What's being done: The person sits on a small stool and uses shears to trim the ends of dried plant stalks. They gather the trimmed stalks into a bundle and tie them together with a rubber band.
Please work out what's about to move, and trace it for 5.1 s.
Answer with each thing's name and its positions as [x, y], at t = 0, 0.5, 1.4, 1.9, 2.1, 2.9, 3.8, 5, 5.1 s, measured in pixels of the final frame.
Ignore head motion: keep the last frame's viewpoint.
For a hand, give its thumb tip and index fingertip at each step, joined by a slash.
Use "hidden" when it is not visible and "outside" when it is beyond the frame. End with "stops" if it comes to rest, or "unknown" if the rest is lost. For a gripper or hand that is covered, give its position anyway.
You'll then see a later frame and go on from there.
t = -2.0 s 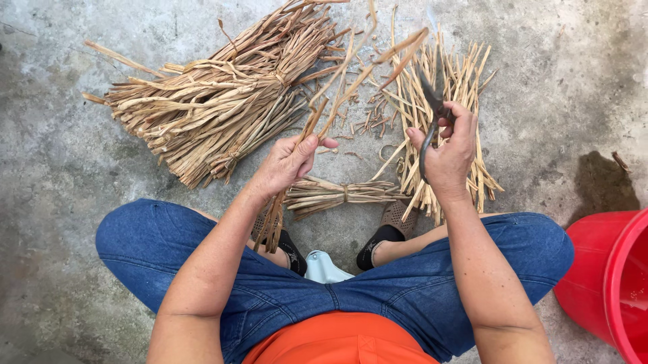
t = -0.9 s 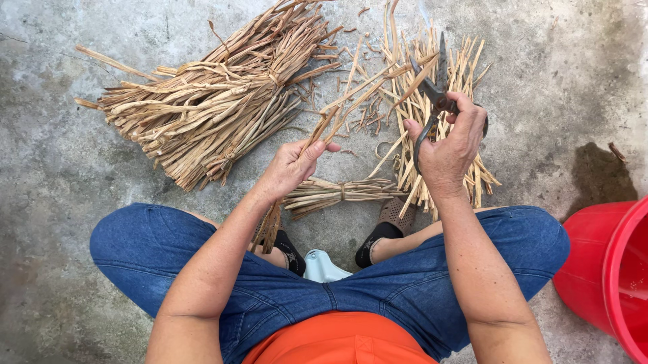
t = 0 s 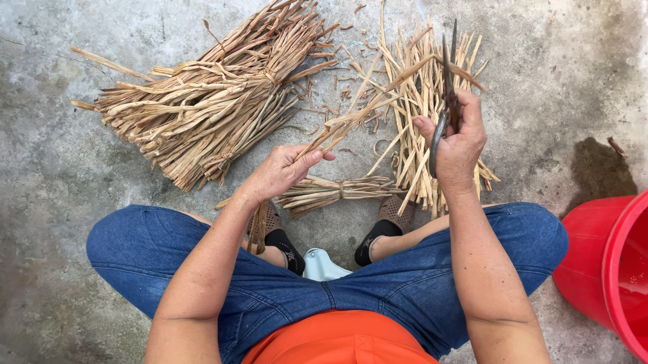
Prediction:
metal shears: [450, 101] [426, 108] [416, 107] [382, 117] [381, 117] [355, 139] [341, 179] [349, 193] [349, 193]
handful of dried stalks: [317, 142] [290, 131] [280, 137] [297, 144] [301, 143] [279, 136] [275, 121] hidden hidden
left hand: [320, 154]/[332, 158] [293, 141]/[311, 148] [277, 136]/[305, 153] [295, 145]/[320, 165] [298, 142]/[326, 164] [278, 108]/[289, 108] [271, 106]/[278, 105] [344, 165]/[336, 154] [356, 171]/[347, 158]
right hand: [415, 118]/[446, 97] [407, 125]/[412, 113] [404, 126]/[401, 118] [379, 138]/[371, 126] [374, 138]/[370, 128] [343, 160]/[346, 147] [293, 199]/[306, 160] [503, 131]/[524, 126] [495, 133]/[509, 124]

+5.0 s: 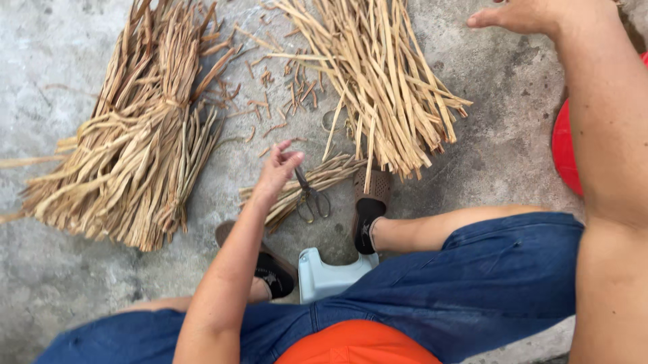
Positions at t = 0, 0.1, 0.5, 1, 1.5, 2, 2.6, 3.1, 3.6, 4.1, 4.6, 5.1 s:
bundle of pale trimmed stalks: [370, 71] [370, 71] [370, 71] [364, 51] [357, 63] [363, 32] [372, 11] [369, 11] outside [367, 4] [363, 13] outside
left hand: [302, 155]/[290, 141] [318, 152]/[304, 136] [349, 126]/[317, 116] [374, 105]/[327, 91] [348, 94]/[327, 101] [349, 80]/[340, 82] [342, 100]/[338, 51] [348, 87]/[340, 53] [345, 84]/[338, 57] [342, 86]/[333, 55] [346, 86]/[338, 76] [344, 24]/[330, 11]
right hand: [463, 29]/[491, 2] [453, 35]/[471, 6] [415, 63]/[432, 52] [364, 83]/[365, 80] [352, 92]/[353, 89] [354, 88]/[349, 71] [353, 93]/[340, 82] [340, 96]/[337, 76] [340, 88]/[343, 40] [337, 86]/[335, 65] [336, 83]/[343, 71] [312, 78]/outside

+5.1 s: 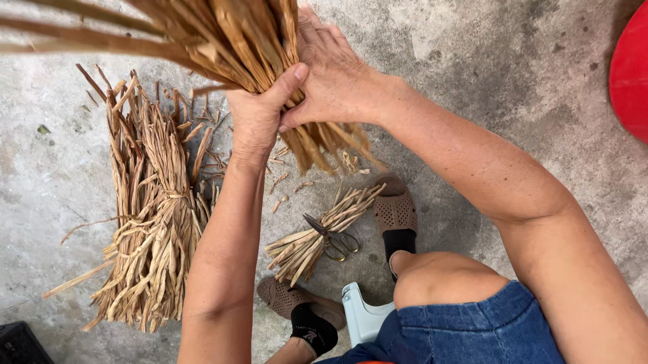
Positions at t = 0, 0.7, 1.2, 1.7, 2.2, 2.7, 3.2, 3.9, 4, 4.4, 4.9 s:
bundle of pale trimmed stalks: [268, 66] [152, 125] [153, 192] [153, 302] outside [96, 314] [80, 267] [80, 293] [99, 310] [131, 324] [128, 348]
thin tying band: [349, 162] [349, 162] [366, 107] [284, 206] outside outside outside outside outside outside outside
left hand: [299, 71]/[282, 55] [169, 108]/[141, 86] [194, 190]/[170, 161] [214, 326]/[160, 247] outside [155, 357]/[106, 269] [136, 292]/[58, 223] [151, 293]/[75, 249] [176, 311]/[110, 272] [207, 320]/[163, 288] [173, 352]/[141, 311]
right hand: [285, 134]/[279, 20] [376, 150]/[364, 127] [396, 94]/[392, 87] [273, 145]/[285, 126] [115, 249]/[142, 249] [178, 135]/[161, 104] [183, 210]/[172, 202] outside outside outside outside

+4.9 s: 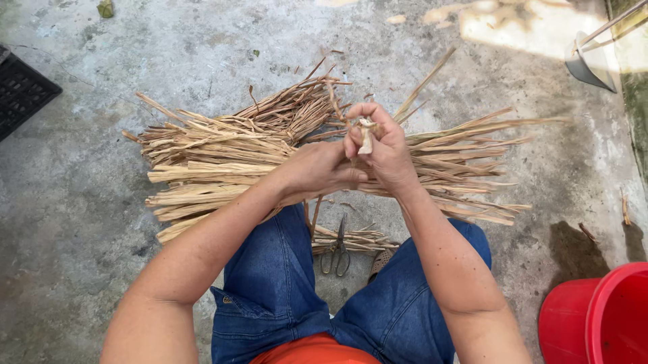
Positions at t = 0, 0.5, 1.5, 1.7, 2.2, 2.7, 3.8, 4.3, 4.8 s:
bundle of pale trimmed stalks: [324, 167] [324, 162] [334, 182] [334, 184] [324, 180] stops
thin tying band: [362, 127] [373, 134] [376, 169] [387, 164] [365, 174] [375, 170] [360, 168] [367, 175] [354, 162]
left hand: [364, 180]/[350, 163] [359, 163]/[347, 161] [375, 179]/[363, 179] [372, 182]/[366, 174] [366, 172]/[362, 170] [367, 175]/[370, 167] [365, 178]/[364, 169] [359, 176]/[359, 167] [359, 187]/[357, 152]
right hand: [351, 132]/[348, 118] [362, 120]/[350, 114] [357, 213]/[358, 201] [347, 197]/[325, 166] [371, 165]/[371, 157] [388, 179]/[397, 179] [363, 168]/[366, 173] [388, 185]/[392, 180] [355, 165]/[364, 163]

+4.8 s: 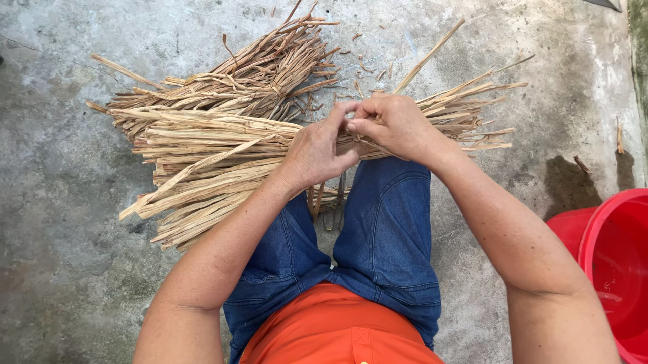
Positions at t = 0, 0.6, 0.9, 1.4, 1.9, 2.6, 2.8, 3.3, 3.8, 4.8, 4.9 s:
bundle of pale trimmed stalks: [312, 145] [311, 143] [312, 143] [310, 145] [312, 147] [312, 145] [309, 147] [296, 145] [320, 44] [438, 130] [449, 139]
thin tying band: [349, 123] [361, 135] [357, 139] [351, 139] [350, 138] [347, 142] [350, 146] [335, 139] outside [468, 105] [480, 114]
left hand: [357, 152]/[353, 111] [352, 137]/[344, 123] [350, 150]/[353, 119] [343, 142]/[353, 121] [343, 144]/[349, 123] [347, 145]/[344, 125] [350, 145]/[348, 127] [340, 165]/[341, 104] [399, 39]/outside [314, 140]/[317, 131] [317, 137]/[320, 129]
right hand: [352, 127]/[360, 124] [367, 142]/[371, 141] [368, 148]/[372, 140] [358, 145]/[364, 143] [353, 149]/[360, 146] [357, 163]/[359, 148] [365, 157]/[373, 148] [381, 169]/[389, 156] [302, 211]/[361, 115] [406, 165]/[423, 160] [415, 172]/[433, 169]

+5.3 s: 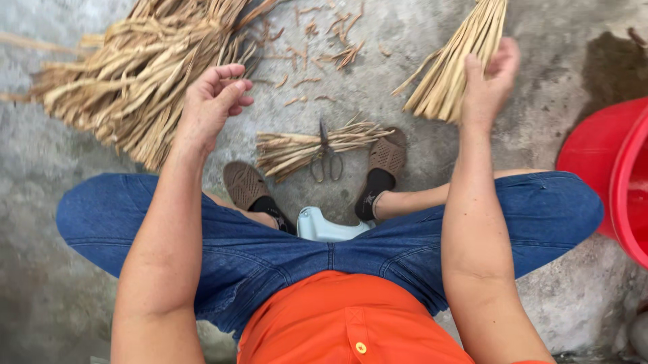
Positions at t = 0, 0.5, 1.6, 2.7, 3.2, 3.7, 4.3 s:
metal shears: [325, 150] [329, 151] [350, 150] [314, 245] stops
bundle of pale trimmed stalks: [471, 45] [491, 122] stops
thin tying band: [553, 49] [501, 109] stops
bundle of brown untrimmed stalks: [177, 56] [177, 56] [185, 48] outside [305, 74] [223, 95] [273, 105]
left hand: [240, 84]/[240, 70] [197, 114]/[192, 103] [207, 65]/[202, 28] [217, 26]/outside [261, 103]/[260, 42] [228, 77]/[247, 25] [301, 93]/[267, 54]
right hand: [463, 62]/[492, 46] [329, 183]/[325, 165] [359, 173]/[349, 162] [357, 63]/[351, 28] [284, 126]/[308, 57] [289, 153]/[283, 101] [290, 122]/[299, 102]

